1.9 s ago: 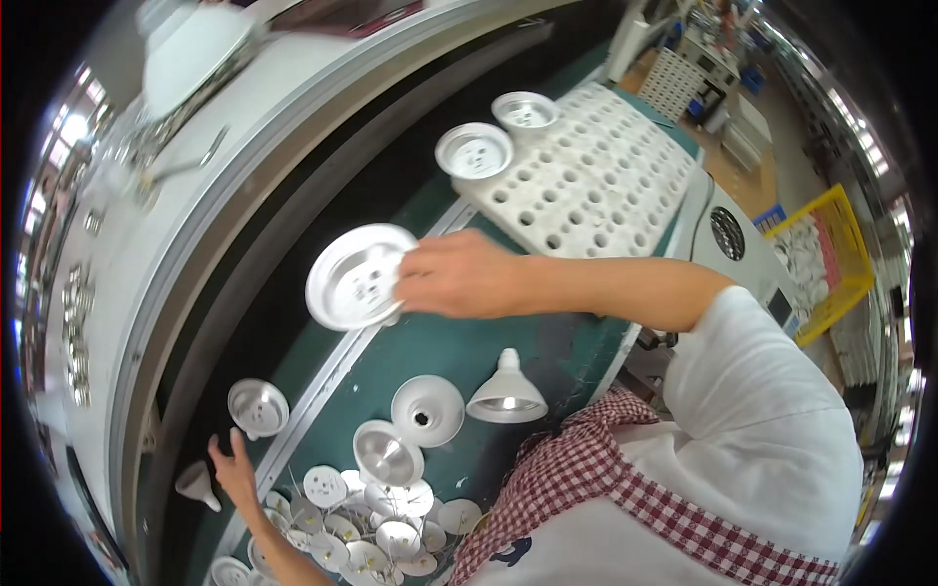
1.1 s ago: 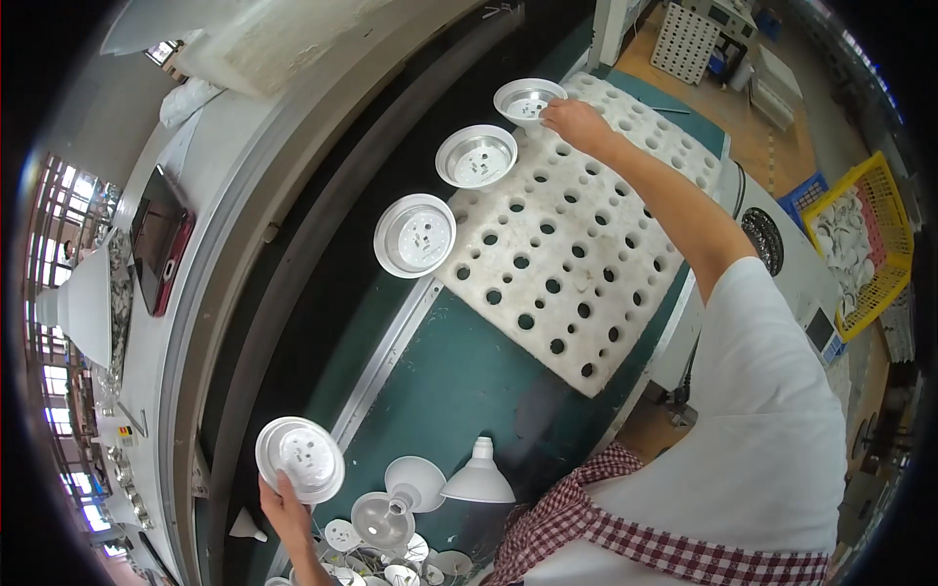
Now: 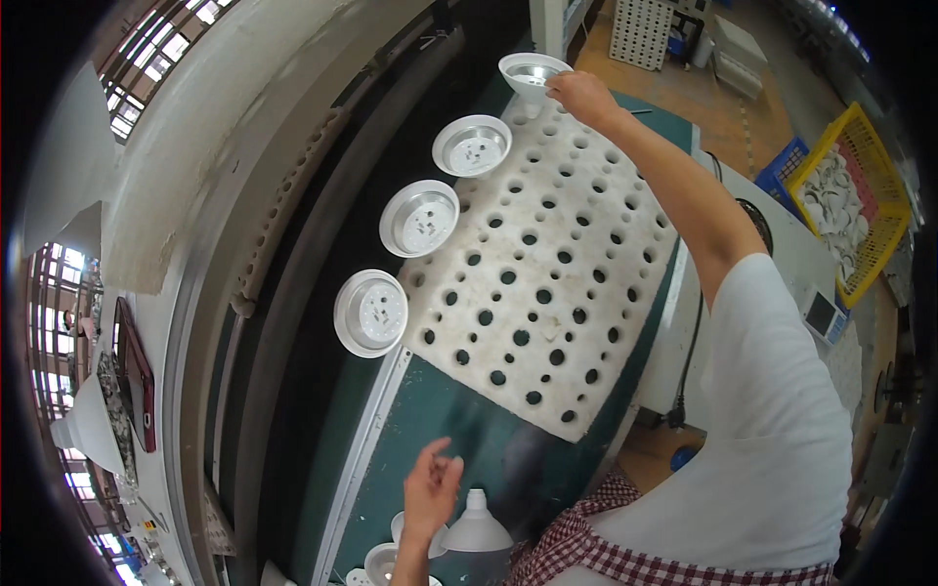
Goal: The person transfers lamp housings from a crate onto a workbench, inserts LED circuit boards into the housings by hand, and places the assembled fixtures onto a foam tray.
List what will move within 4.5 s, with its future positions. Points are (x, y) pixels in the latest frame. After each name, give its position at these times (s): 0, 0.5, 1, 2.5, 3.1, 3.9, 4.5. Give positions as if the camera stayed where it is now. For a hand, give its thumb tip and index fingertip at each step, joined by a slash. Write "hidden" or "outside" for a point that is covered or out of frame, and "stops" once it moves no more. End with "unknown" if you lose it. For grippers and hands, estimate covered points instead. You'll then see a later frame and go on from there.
white lamp housing with LED board: (533, 75) (509, 94) (500, 124) stops
white cone lamp housing: (476, 526) (476, 526) (476, 526) (476, 526) (477, 495) (463, 525) (458, 529)
round LED board with wires: hidden hidden outside (476, 577) (430, 577) (432, 566) (434, 575)
left hand: (458, 464)/(446, 443) (450, 487)/(441, 472) (428, 580)/(424, 573) (468, 574)/(482, 572) (462, 516)/(450, 475) (415, 536)/(439, 505) unknown
right hand: (552, 95)/(551, 89) (538, 111)/(537, 103) (454, 455)/(439, 455) (512, 568)/(448, 566) (488, 533)/(426, 502) (468, 544)/(421, 522) (481, 543)/(427, 535)

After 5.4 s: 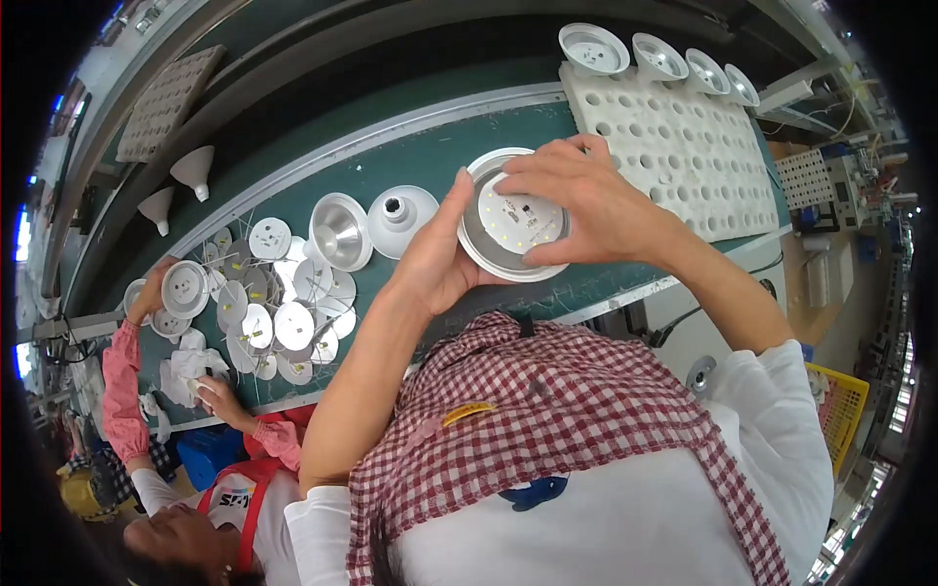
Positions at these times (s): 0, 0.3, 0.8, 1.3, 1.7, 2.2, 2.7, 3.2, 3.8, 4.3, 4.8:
white cone lamp housing: (514, 215) (504, 207) (467, 287) (451, 293) (459, 296) (462, 311) (413, 222) (430, 230) (436, 209) (409, 316) (380, 340)
round LED board with wires: (520, 214) (503, 214) (484, 267) (461, 273) (467, 274) (469, 279) (413, 212) (425, 223) (425, 230) hidden hidden
left hand: (460, 171)/(510, 185) (479, 201)/(493, 188) (462, 289)/(471, 229) (442, 298)/(450, 237) (455, 293)/(451, 240) (466, 298)/(453, 252) (410, 227)/(392, 187) (418, 231)/(402, 195) (410, 225)/(385, 173) (363, 197)/(381, 191) (352, 205)/(353, 206)
right hand: (536, 254)/(509, 194) (534, 233)/(506, 178) (499, 258)/(489, 243) (486, 277)/(471, 219) (480, 275)/(475, 244) (484, 286)/(479, 256) (437, 210)/(435, 179) (442, 219)/(438, 187) (439, 210)/(432, 170) (464, 244)/(457, 233) (449, 241)/(431, 228)

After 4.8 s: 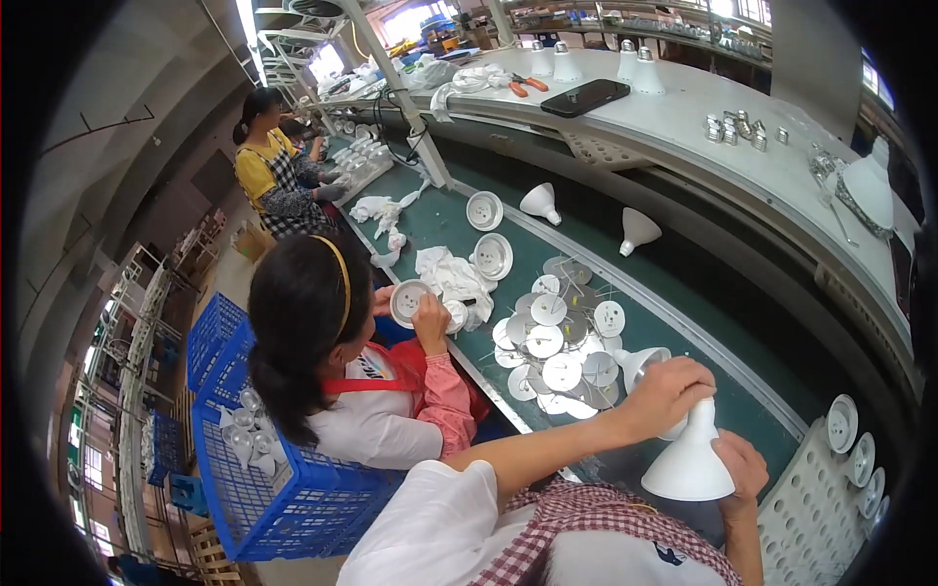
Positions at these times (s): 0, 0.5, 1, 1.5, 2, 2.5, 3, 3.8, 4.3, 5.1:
white cone lamp housing: (690, 459) (691, 478) (675, 466) (675, 476) (646, 389) (512, 279) stops
round LED board with wires: hidden hidden hidden hidden hidden hidden (601, 361) (613, 369) (660, 410) (666, 446)
left hand: (706, 390)/(705, 391) (694, 421)/(702, 412) (666, 421)/(685, 411) (679, 404)/(678, 404) (623, 392)/(642, 351) (499, 270)/(507, 256) (498, 270)/(505, 248) (609, 357)/(608, 358) (627, 383)/(630, 373) (658, 440)/(657, 441)
right hand: (709, 453)/(717, 440) (704, 466)/(716, 452) (692, 460)/(703, 436) (694, 471)/(694, 450) (658, 391)/(667, 352) (691, 451)/(721, 402) (685, 430)/(695, 403) (672, 438)/(683, 418) (661, 414)/(663, 407) (659, 471)/(675, 419)

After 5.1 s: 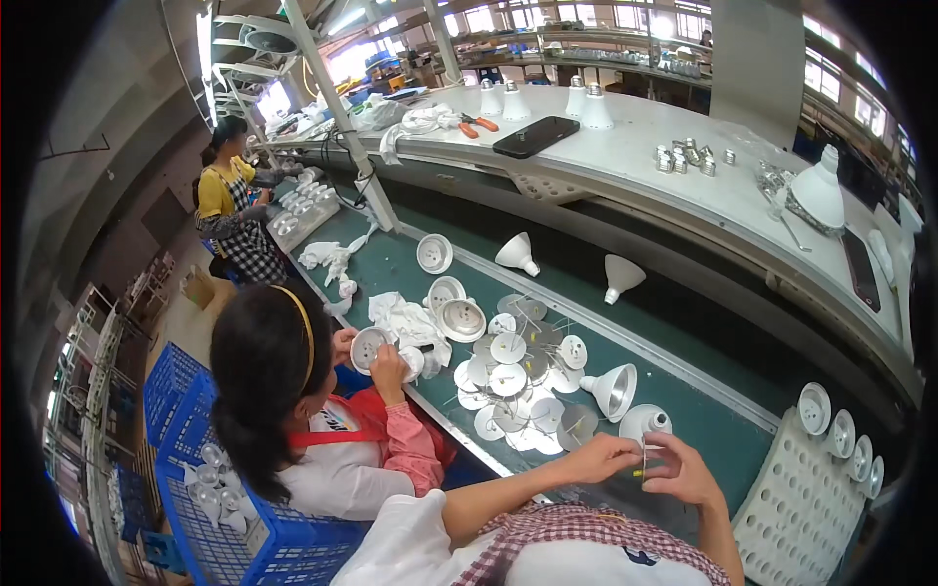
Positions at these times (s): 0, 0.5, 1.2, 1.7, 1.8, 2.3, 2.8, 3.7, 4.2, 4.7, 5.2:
white cone lamp housing: (611, 391) (611, 391) (611, 391) (612, 390) (619, 382) (648, 416) (645, 426) (631, 469) (628, 484) (622, 500) (627, 506)
round LED board with wires: (645, 461) (640, 471) (723, 449) (736, 424) (733, 417) (673, 421) (659, 424) (637, 468) (631, 484) (623, 500) (629, 503)
left hand: (635, 457)/(634, 459) (628, 468)/(630, 467) (584, 387)/(584, 382) (614, 382)/(610, 376) (611, 370)/(617, 374) (632, 395)/(646, 400) (627, 400)/(647, 407) (631, 437)/(638, 437) (618, 476)/(638, 459) (611, 488)/(629, 469) (620, 490)/(636, 475)
right hand: (642, 486)/(649, 436) (635, 499)/(643, 448) (709, 483)/(729, 425) (721, 457)/(743, 402) (718, 452)/(737, 395) (669, 448)/(671, 401) (661, 458)/(668, 412) (644, 459)/(647, 457) (638, 477)/(644, 473) (630, 492)/(636, 489) (629, 507)/(648, 478)

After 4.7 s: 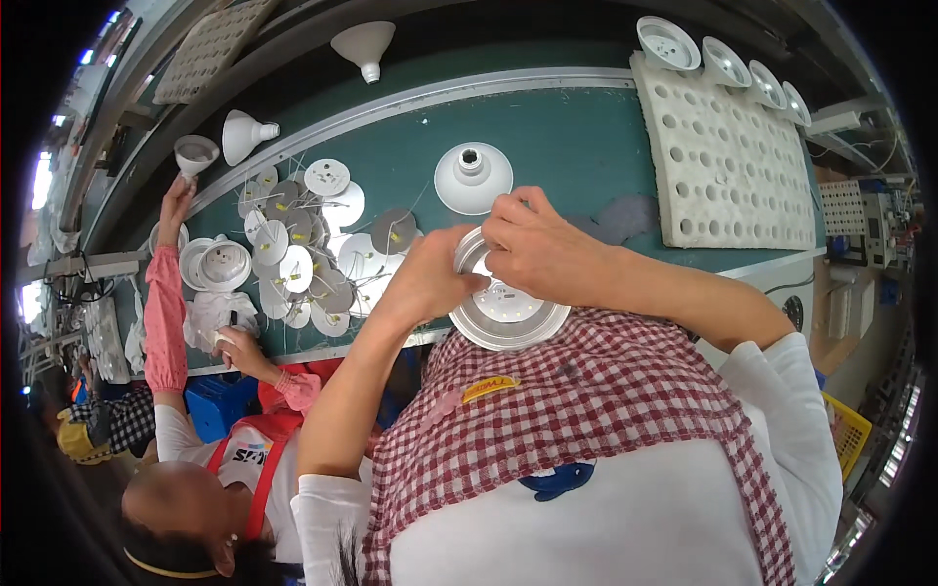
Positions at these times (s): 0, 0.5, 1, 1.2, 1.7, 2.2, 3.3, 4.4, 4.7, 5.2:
white cone lamp housing: (509, 287) (521, 290) (522, 297) (526, 278) (493, 275) (507, 279) (507, 322) (415, 228) (277, 202) (188, 240)
round LED board with wires: (507, 292) (516, 290) (517, 299) (519, 272) (489, 268) hidden hidden hidden hidden (191, 242)
left hand: (483, 285)/(484, 245) (493, 283)/(497, 249) (497, 284)/(501, 246) (494, 272)/(501, 226) (468, 272)/(473, 234) (408, 215)/(432, 207) (437, 303)/(458, 269) (408, 261)/(376, 208) (272, 235)/(245, 197) (179, 259)/(170, 254)
right hand: (508, 275)/(511, 266) (524, 290)/(516, 237) (520, 298)/(516, 261) (521, 276)/(517, 240) (495, 271)/(493, 234) (528, 262)/(515, 233) (516, 298)/(496, 269) (439, 217)/(398, 186) (488, 224)/(443, 135) (585, 247)/(562, 193)

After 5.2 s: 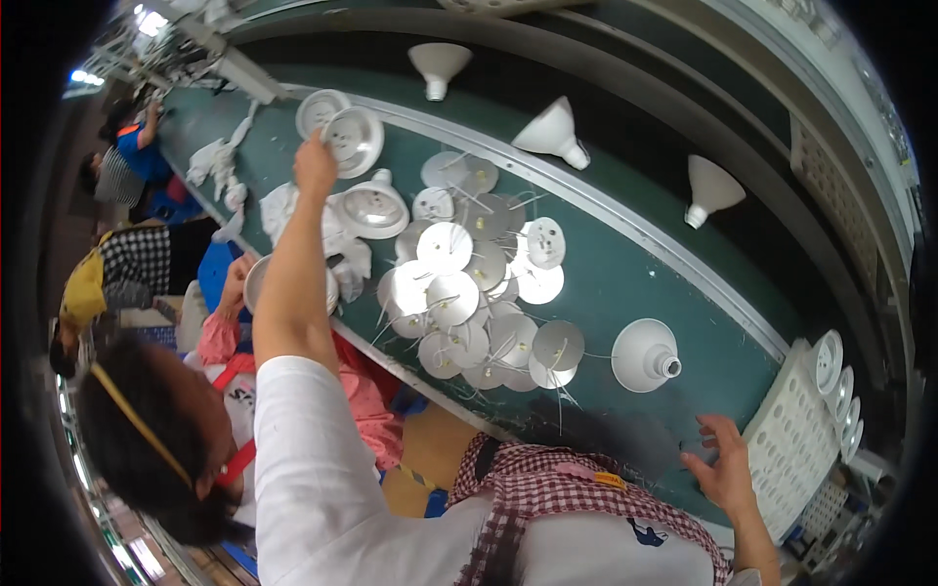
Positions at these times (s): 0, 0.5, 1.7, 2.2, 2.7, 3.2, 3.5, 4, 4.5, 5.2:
white lamp housing with LED board: (711, 188) (711, 188) (813, 422) stops
white lamp housing with LED board: (553, 133) (553, 133) (810, 409) (811, 484) (808, 433) (821, 444) stops
white lamp housing with LED board: (438, 66) (438, 66) (438, 66) (438, 66) (438, 66) (472, 73) (498, 70) (821, 403) (843, 488) (824, 457)
left hand: (324, 146)/(318, 132) (363, 112)/(343, 93) (773, 404)/(783, 406) (765, 492)/(798, 493) (712, 405)/(728, 401) (465, 91)/(478, 58) (484, 83)/(484, 81) (757, 400)/(780, 404) outside outside
right hand: (684, 462)/(702, 419) (732, 317)/(746, 278) (787, 439)/(793, 435) (784, 510)/(789, 506) (792, 464)/(794, 462) (777, 473)/(792, 457) (768, 435)/(773, 427) (779, 441)/(793, 431) (827, 485)/(829, 487) (798, 465)/(804, 463)

